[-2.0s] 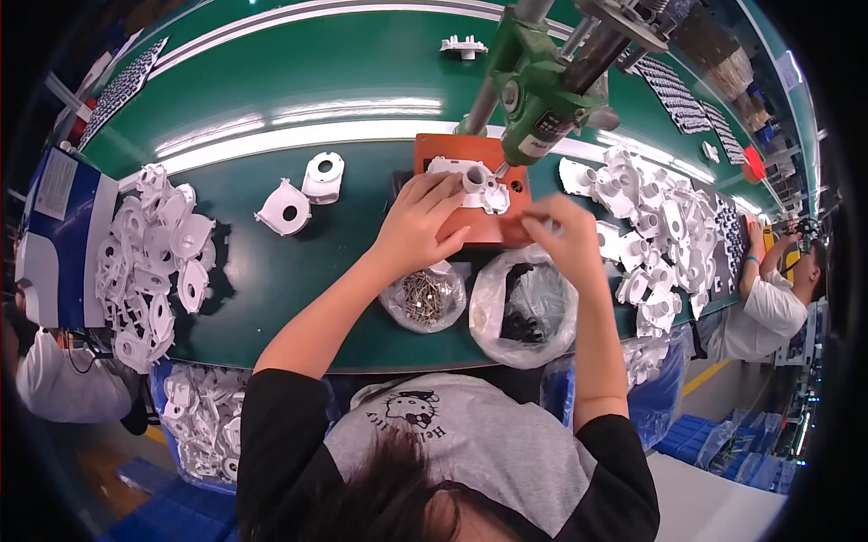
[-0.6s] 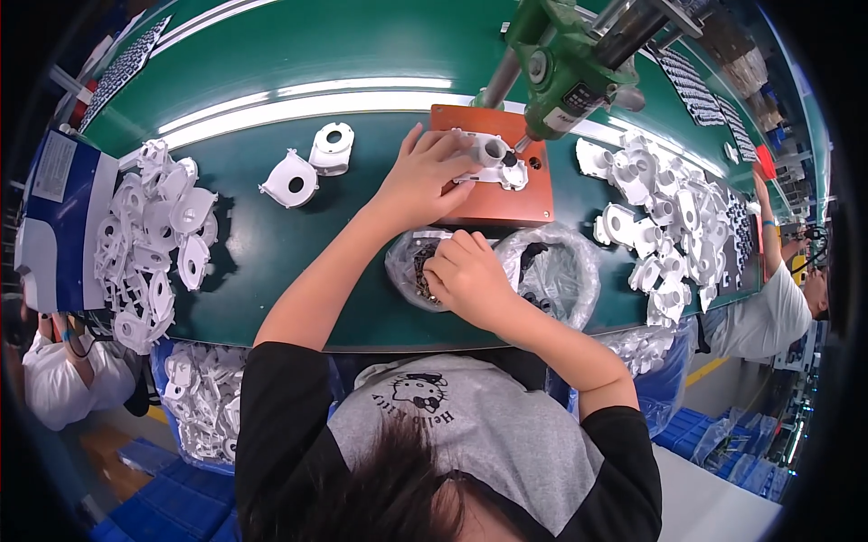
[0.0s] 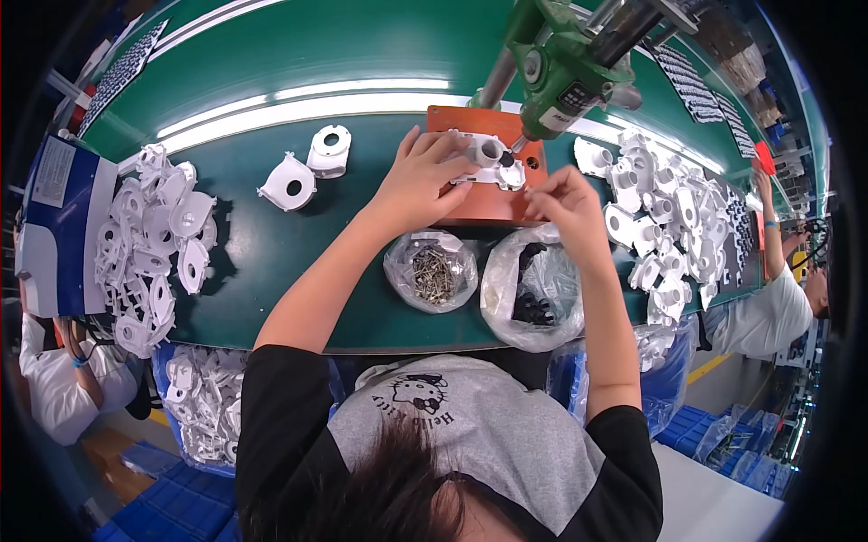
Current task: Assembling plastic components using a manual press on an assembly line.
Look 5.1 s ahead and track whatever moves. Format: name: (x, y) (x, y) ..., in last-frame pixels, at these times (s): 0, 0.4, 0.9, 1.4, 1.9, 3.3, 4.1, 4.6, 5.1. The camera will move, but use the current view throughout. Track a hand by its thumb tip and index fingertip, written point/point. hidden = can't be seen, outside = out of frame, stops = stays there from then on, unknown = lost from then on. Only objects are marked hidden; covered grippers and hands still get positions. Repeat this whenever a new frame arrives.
white plastic housing assembly: (483, 159) (488, 156) (495, 154) (494, 148) (525, 152) (524, 163) (462, 122) (432, 21) (432, 21)
metal press lever with red grip: hidden hidden hidden hidden hidden (651, 218) (630, 55) stops
flat white plastic plate with hole: (287, 184) (287, 184) (287, 184) (287, 184) (287, 184) (287, 184) (287, 184) (287, 184) (321, 169)
white plastic housing with tube: (620, 224) (620, 224) (620, 224) (620, 224) (620, 224) (620, 224) (620, 224) (620, 224) (646, 230)
small metal pin: (529, 191) (520, 155) hidden hidden hidden hidden hidden hidden hidden
left hand: (463, 185)/(470, 170) (463, 186)/(469, 171) (463, 186)/(468, 172) (460, 185)/(468, 171) (461, 187)/(466, 171) (491, 225)/(484, 174) (423, 112)/(414, 92) (313, 167)/(295, 122) (299, 163)/(295, 138)
right hand: (534, 195)/(542, 190) (534, 153)/(526, 144) (528, 149)/(527, 139) (515, 163)/(517, 149) (509, 190)/(509, 161) (643, 371)/(632, 354) (623, 145)/(629, 120) (599, 245)/(604, 208) (615, 225)/(628, 200)

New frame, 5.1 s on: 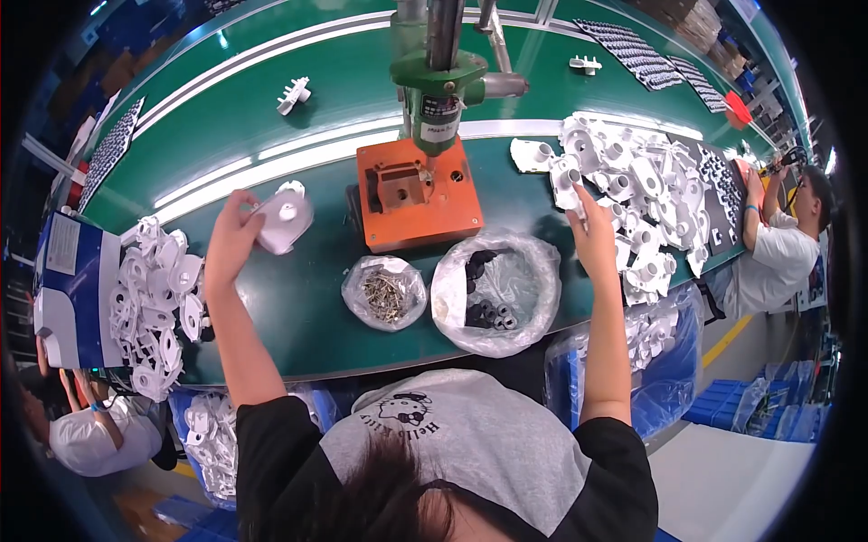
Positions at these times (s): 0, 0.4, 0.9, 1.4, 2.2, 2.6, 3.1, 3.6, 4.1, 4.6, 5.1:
flat white plastic plate with hole: (281, 221) (460, 223) (465, 243) (466, 246) (470, 251) (392, 207) (405, 190) stops
white plastic housing with tube: (579, 209) (536, 231) (481, 242) (467, 240) (467, 241) (395, 198) (409, 183) stops
left hand: (262, 219)/(256, 198) (437, 263)/(428, 190) (477, 275)/(467, 210) (473, 265)/(463, 210) (464, 243)/(458, 223) (374, 181)/(371, 194) (397, 160)/(381, 152) (418, 246)/(403, 198) stops
right hand: (569, 214)/(576, 186) (569, 210)/(550, 187) (528, 205)/(503, 188) (505, 210)/(495, 192) (504, 214)/(506, 197) (499, 297)/(500, 277) (500, 314)/(497, 300) (491, 216)/(486, 203) (442, 179)/(442, 174) (438, 202)/(434, 183) (387, 307)/(380, 290)

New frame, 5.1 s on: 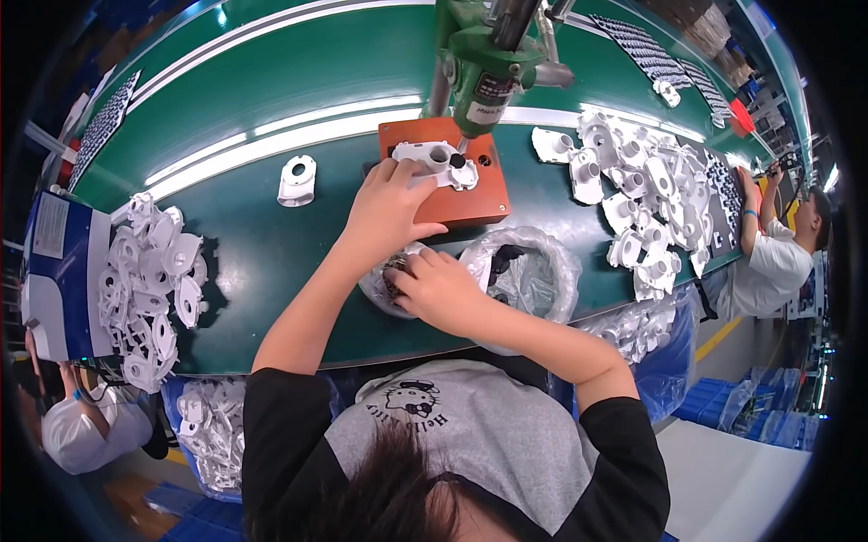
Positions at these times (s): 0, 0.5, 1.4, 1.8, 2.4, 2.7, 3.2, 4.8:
small metal pin: hidden hidden (495, 168) (500, 193) (514, 211) hidden hidden hidden
right hand: (403, 292)/(397, 275) (416, 276)/(408, 268) (500, 176)/(499, 166) (506, 201)/(502, 192) (516, 220)/(515, 213) (512, 216)/(509, 206) (512, 160)/(511, 152) (526, 145)/(514, 134)

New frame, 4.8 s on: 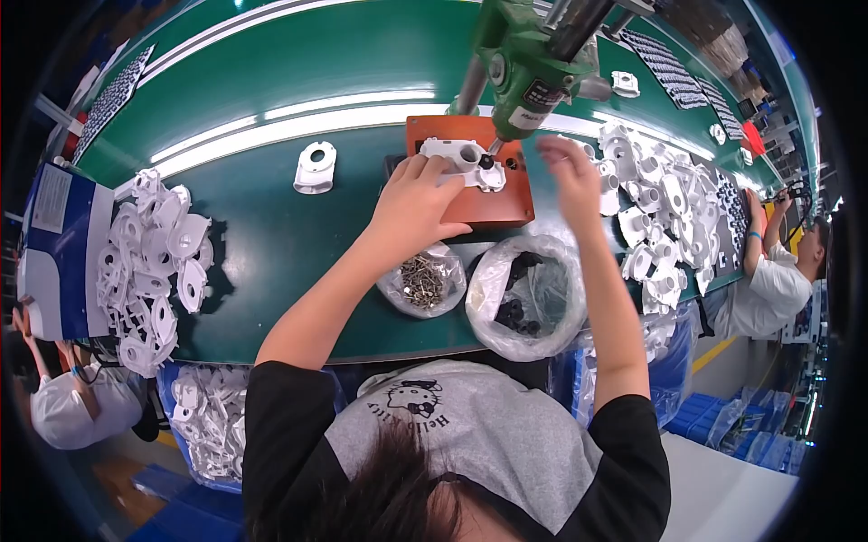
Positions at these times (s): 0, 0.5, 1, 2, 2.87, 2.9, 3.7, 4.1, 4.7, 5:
metal press lever with red grip: hidden hidden (697, 115) (599, 37) stops
flat white plastic plate with hole: (461, 167) (474, 164) (469, 160) (540, 188) (395, 93) (418, 71) stops
white plastic housing with tube: (468, 161) (482, 159) (476, 156) (533, 180) (391, 84) (411, 65) stops
flat white plastic plate with hole: hidden hidden hidden hidden hidden hidden (209, 201) (508, 249) (533, 265) (520, 270)
white plastic housing with tube: hidden hidden hidden hidden (633, 263) (633, 263) (623, 265) (603, 279) (557, 260) (550, 260)
left hand: (460, 226)/(458, 183) (468, 227)/(470, 184) (460, 228)/(460, 183) (442, 176)/(438, 130) (356, 105)/(328, 89) (359, 108)/(326, 88) (208, 203)/(201, 204) (515, 199)/(505, 209) (554, 192)/(560, 239) (543, 185)/(546, 233)
right hand: (554, 153)/(543, 140) outside (793, 246)/(793, 226) (601, 33)/(590, 10) (601, 277)/(605, 259) (602, 277)/(607, 259) (632, 285)/(652, 279) (592, 300)/(631, 266) (556, 285)/(574, 240) (545, 278)/(566, 238)

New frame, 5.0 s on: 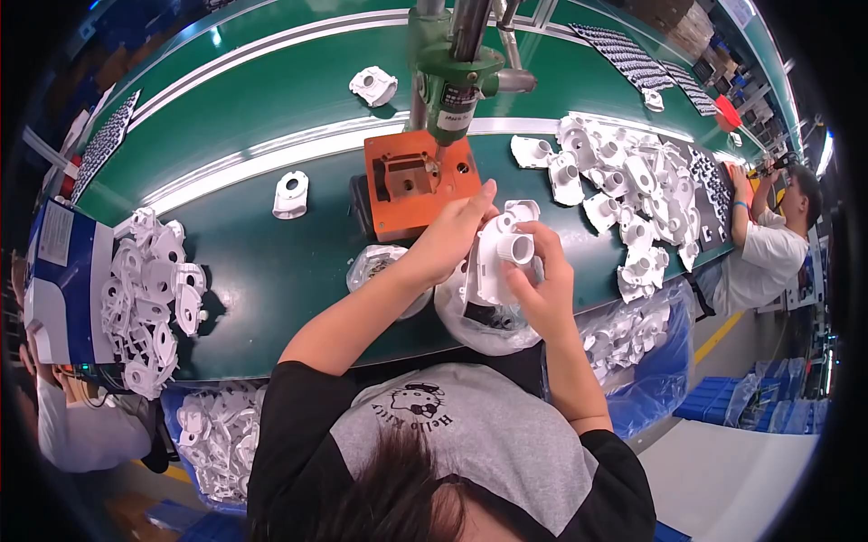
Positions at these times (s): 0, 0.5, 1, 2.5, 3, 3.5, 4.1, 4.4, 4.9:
flat white plastic plate with hole: (476, 263) (479, 259) (479, 257) (401, 177) (417, 178) stops
white plastic housing with tube: (506, 251) (505, 252) (500, 249) (409, 169) (419, 170) stops
left hand: (485, 180)/(498, 226) (480, 180)/(494, 218) (475, 182)/(490, 216) (391, 150)/(387, 153) (400, 161)/(396, 152) (427, 230)/(407, 178) stops
right hand: (502, 267)/(517, 226) (496, 266)/(518, 230) (494, 262)/(511, 227) (523, 269)/(525, 256) (470, 294)/(473, 274) (469, 278)/(473, 271) (473, 271)/(478, 258) (472, 265)/(476, 258) (484, 264)/(489, 258)

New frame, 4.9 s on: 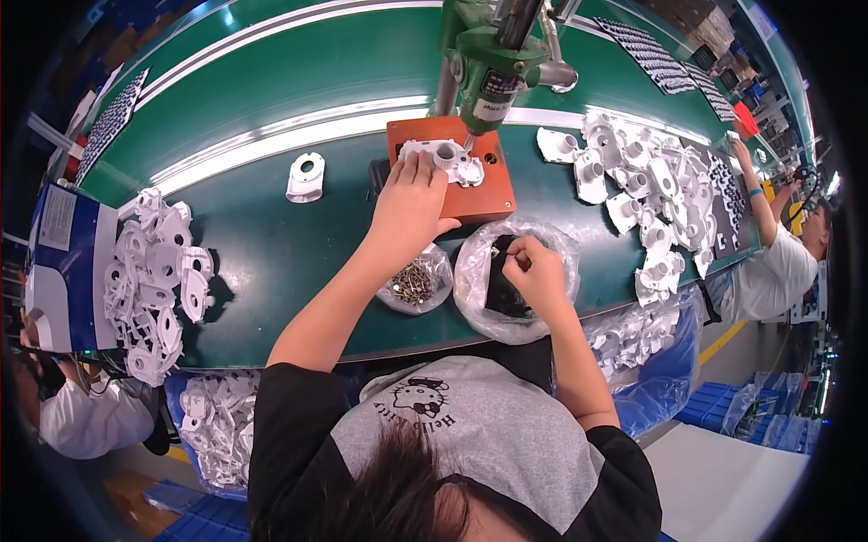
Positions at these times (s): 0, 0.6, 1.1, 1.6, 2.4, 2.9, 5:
small black bushing: hidden hidden (502, 245) (500, 246) (501, 247) (501, 247) (463, 159)
right hand: (505, 259)/(511, 252) (504, 256)/(512, 251) (503, 257)/(509, 245) (502, 256)/(505, 241) (502, 258)/(508, 245) (502, 258)/(509, 245) (466, 157)/(470, 148)

